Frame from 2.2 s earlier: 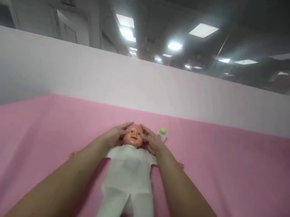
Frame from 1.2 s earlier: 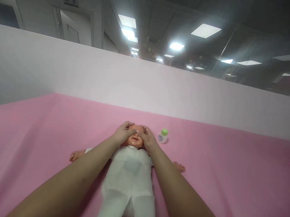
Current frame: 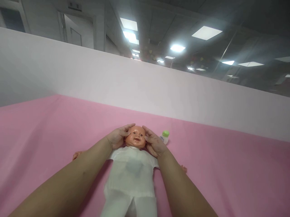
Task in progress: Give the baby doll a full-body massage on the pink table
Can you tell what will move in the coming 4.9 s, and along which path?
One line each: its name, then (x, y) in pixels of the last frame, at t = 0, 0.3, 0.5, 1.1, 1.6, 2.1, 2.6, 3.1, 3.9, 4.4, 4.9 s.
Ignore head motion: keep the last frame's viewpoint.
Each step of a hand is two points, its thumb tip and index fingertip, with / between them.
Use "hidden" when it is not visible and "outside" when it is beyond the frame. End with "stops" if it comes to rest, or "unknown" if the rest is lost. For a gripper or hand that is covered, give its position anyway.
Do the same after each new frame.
baby doll in white outfit: (132, 173) (132, 173) (132, 173) (131, 174) (131, 174) (131, 174) (131, 175) (131, 175) (131, 175) (131, 175) (130, 167)
left hand: (133, 134)/(135, 125) (133, 132)/(136, 126) (138, 133)/(137, 126) (138, 131)/(136, 126) (133, 133)/(135, 126) (132, 132)/(135, 126) (138, 134)/(137, 128) (138, 131)/(139, 127) (133, 135)/(136, 125) (134, 143)/(134, 124) (136, 133)/(130, 123)
right hand: (145, 138)/(143, 127) (143, 135)/(142, 127) (140, 133)/(142, 128) (140, 131)/(140, 128) (141, 134)/(141, 127) (142, 136)/(142, 127) (137, 135)/(141, 128) (141, 131)/(141, 128) (143, 137)/(141, 127) (133, 146)/(144, 126) (137, 136)/(143, 125)

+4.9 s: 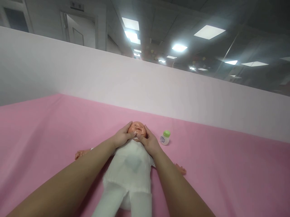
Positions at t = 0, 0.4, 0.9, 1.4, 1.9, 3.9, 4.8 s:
left hand: (137, 132)/(131, 122) (133, 127)/(131, 122) (136, 131)/(130, 122) (138, 134)/(130, 122) (135, 132)/(131, 123) (136, 130)/(132, 123) (136, 134)/(134, 123)
right hand: (138, 135)/(144, 124) (144, 131)/(144, 124) (140, 134)/(144, 124) (139, 136)/(144, 125) (143, 132)/(144, 126) (143, 131)/(143, 126) (140, 135)/(144, 125)

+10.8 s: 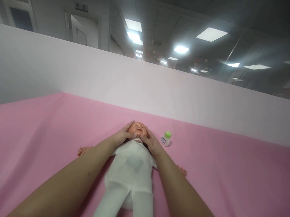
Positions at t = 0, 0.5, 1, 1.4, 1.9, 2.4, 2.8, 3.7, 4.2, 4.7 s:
small oil bottle with green cap: (166, 139) (166, 139) (166, 139) (166, 139) (165, 138) (163, 139) (160, 142) (159, 142) stops
left hand: (137, 134)/(134, 121) (133, 127)/(134, 122) (131, 130)/(133, 131) (128, 131)/(130, 131) (163, 130)/(161, 133) (165, 141)/(164, 137) (159, 146)/(158, 139) (155, 134)/(157, 138) (150, 132)/(154, 135) (134, 134)/(144, 138)
right hand: (142, 135)/(145, 126) (147, 133)/(144, 126) (144, 139)/(143, 134) (149, 147)/(146, 141) (164, 146)/(167, 131) (164, 149)/(166, 131) (162, 149)/(161, 134) (161, 149)/(158, 136) (159, 146)/(157, 135) (131, 165)/(133, 142)

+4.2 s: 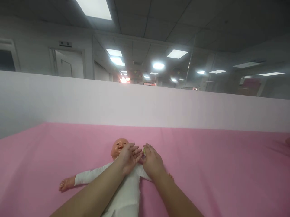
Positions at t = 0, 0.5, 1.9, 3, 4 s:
left hand: (135, 145)/(139, 147) (120, 149)/(129, 151) (121, 150)/(132, 152) (124, 150)/(132, 153) (116, 157)/(114, 165)
right hand: (146, 157)/(144, 147) (118, 180)/(118, 158) (97, 211)/(114, 164) (107, 194)/(120, 161) outside/(96, 210)

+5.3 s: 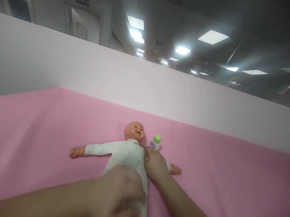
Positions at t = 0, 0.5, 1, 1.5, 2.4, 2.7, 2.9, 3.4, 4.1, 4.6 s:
left hand: (139, 202)/(141, 204) (135, 171)/(144, 158) (123, 143)/(123, 146) (124, 143)/(123, 148) (134, 174)/(136, 180) unknown
right hand: (149, 155)/(142, 152) (148, 154)/(141, 151) (122, 190)/(115, 172) (111, 209)/(109, 173) (149, 157)/(142, 154) (150, 158)/(142, 155) (149, 159)/(142, 156) (147, 159)/(140, 149) (114, 206)/(110, 173) (132, 166)/(131, 149)

